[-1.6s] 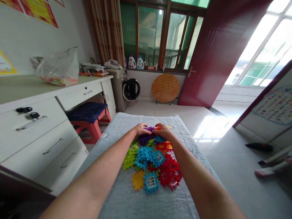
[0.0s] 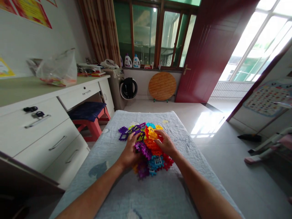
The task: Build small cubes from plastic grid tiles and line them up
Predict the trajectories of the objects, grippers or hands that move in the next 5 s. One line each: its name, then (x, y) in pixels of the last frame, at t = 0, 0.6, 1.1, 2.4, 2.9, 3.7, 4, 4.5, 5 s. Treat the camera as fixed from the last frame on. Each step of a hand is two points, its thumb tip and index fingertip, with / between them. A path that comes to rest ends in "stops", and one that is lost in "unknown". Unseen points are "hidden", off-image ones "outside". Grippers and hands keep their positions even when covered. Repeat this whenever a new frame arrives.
pile of colorful plastic grid tiles: (147, 148) (146, 151) (146, 146) (145, 151) (144, 153) (144, 158) (143, 156) (140, 153) (136, 156)
left hand: (143, 151)/(141, 135) (141, 182)/(139, 145) (146, 153)/(142, 133) (142, 150)/(139, 127) (136, 147)/(134, 131) (134, 199)/(131, 154) (144, 188)/(140, 148) (143, 156)/(133, 136) (126, 155)/(120, 139)
right hand: (155, 140)/(154, 132) (157, 161)/(156, 136) (153, 150)/(152, 131) (142, 133)/(143, 125) (144, 140)/(144, 128) (164, 173)/(163, 141) (155, 168)/(155, 138) (146, 150)/(147, 132) (142, 140)/(136, 137)

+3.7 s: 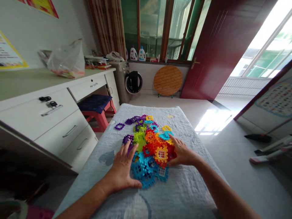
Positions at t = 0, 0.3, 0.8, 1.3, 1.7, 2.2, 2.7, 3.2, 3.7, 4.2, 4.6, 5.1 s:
pile of colorful plastic grid tiles: (150, 150) (149, 148) (146, 145) (143, 147) (142, 147) (145, 148) (145, 148) (146, 151) (150, 154) (153, 152) (150, 153) (150, 154)
left hand: (140, 185)/(137, 145) (149, 176)/(145, 140) (149, 148)/(140, 128) (133, 146)/(127, 131) (135, 148)/(129, 131) (133, 120)/(134, 122) (143, 121)/(137, 117) (149, 128)/(152, 124) (168, 133)/(171, 131) (161, 122)/(157, 116) (154, 128)/(153, 126) (143, 135)/(144, 136)
right hand: (168, 165)/(168, 135) (160, 159)/(161, 131) (151, 142)/(153, 126) (148, 133)/(143, 129) (145, 141)/(139, 131) (168, 141)/(163, 135) (167, 140)/(167, 134) (167, 141)/(167, 134) (170, 139)/(168, 133) (172, 137)/(169, 132) stops

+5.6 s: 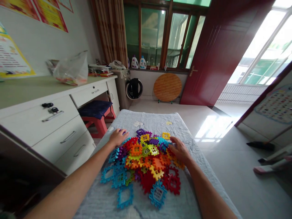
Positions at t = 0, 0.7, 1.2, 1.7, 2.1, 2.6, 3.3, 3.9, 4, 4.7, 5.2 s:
left hand: (128, 132)/(128, 133) (144, 140)/(144, 131) (143, 146)/(151, 141) (133, 206)/(138, 163) (135, 178)/(139, 158) (151, 210)/(156, 169) (142, 172)/(143, 163) (145, 185)/(152, 167) (150, 192)/(153, 169) (120, 145)/(118, 137) (124, 149)/(127, 143)
right hand: (170, 145)/(169, 139) (170, 145)/(169, 139) (166, 147)/(164, 140) (156, 159)/(153, 146) (158, 156)/(151, 152) (154, 157)/(151, 142) (162, 153)/(156, 150) (155, 156)/(150, 148) (151, 158)/(146, 146) (154, 152)/(147, 146) (154, 153)/(151, 146)

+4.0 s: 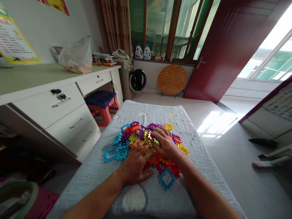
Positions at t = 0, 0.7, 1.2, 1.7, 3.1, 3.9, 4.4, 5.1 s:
pile of colorful plastic grid tiles: (147, 147) (146, 148) (147, 149) (147, 149) (156, 148) (153, 149) (152, 148) (146, 149)
left hand: (153, 172)/(156, 153) (125, 131)/(123, 124) (129, 135)/(132, 130) (127, 138)/(128, 125) (145, 142)/(155, 129) (137, 140)/(138, 130) (132, 136)/(133, 130) (128, 134)/(126, 130)
right hand: (155, 144)/(151, 133) (157, 139)/(151, 134) (158, 139)/(155, 133) (163, 136)/(161, 131) (179, 133)/(178, 138) (163, 139)/(159, 135) (158, 142)/(155, 133) (146, 125)/(145, 127)

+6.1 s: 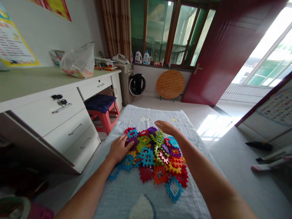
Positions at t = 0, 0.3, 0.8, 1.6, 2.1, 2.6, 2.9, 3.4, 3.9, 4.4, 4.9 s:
light blue grid tile: hidden hidden (175, 142) (179, 139) (183, 142) (177, 140) (180, 138) (185, 139) stops
left hand: (133, 142)/(129, 138) (133, 141)/(129, 138) (131, 139)/(128, 137) (131, 140)/(128, 137) (128, 141)/(127, 138) (130, 141)/(128, 138) (132, 143)/(131, 139) (132, 140)/(129, 133) (128, 138)/(127, 134) stops
right hand: (159, 124)/(157, 126) (169, 132)/(168, 131) (176, 137)/(173, 136) (182, 137)/(180, 133) (183, 146)/(179, 139) (178, 144)/(173, 135) (181, 139)/(178, 136) (187, 144)/(183, 140) (186, 142)/(183, 132) stops

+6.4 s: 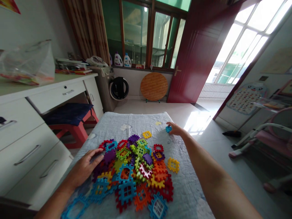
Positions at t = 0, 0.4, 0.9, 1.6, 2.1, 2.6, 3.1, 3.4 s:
yellow grid tile: (146, 134) (146, 134) (152, 134) (165, 145) (166, 144) stops
yellow grid tile: (173, 165) (173, 165) (173, 165) (173, 165) (173, 165) (173, 165) (169, 149) (170, 154)
right hand: (171, 133)/(166, 124) (164, 133)/(159, 124) (155, 134)/(153, 135) (161, 149)/(160, 143) (158, 148)/(156, 140) (172, 167)/(170, 158) (170, 155)/(168, 147) (172, 161)/(170, 151)

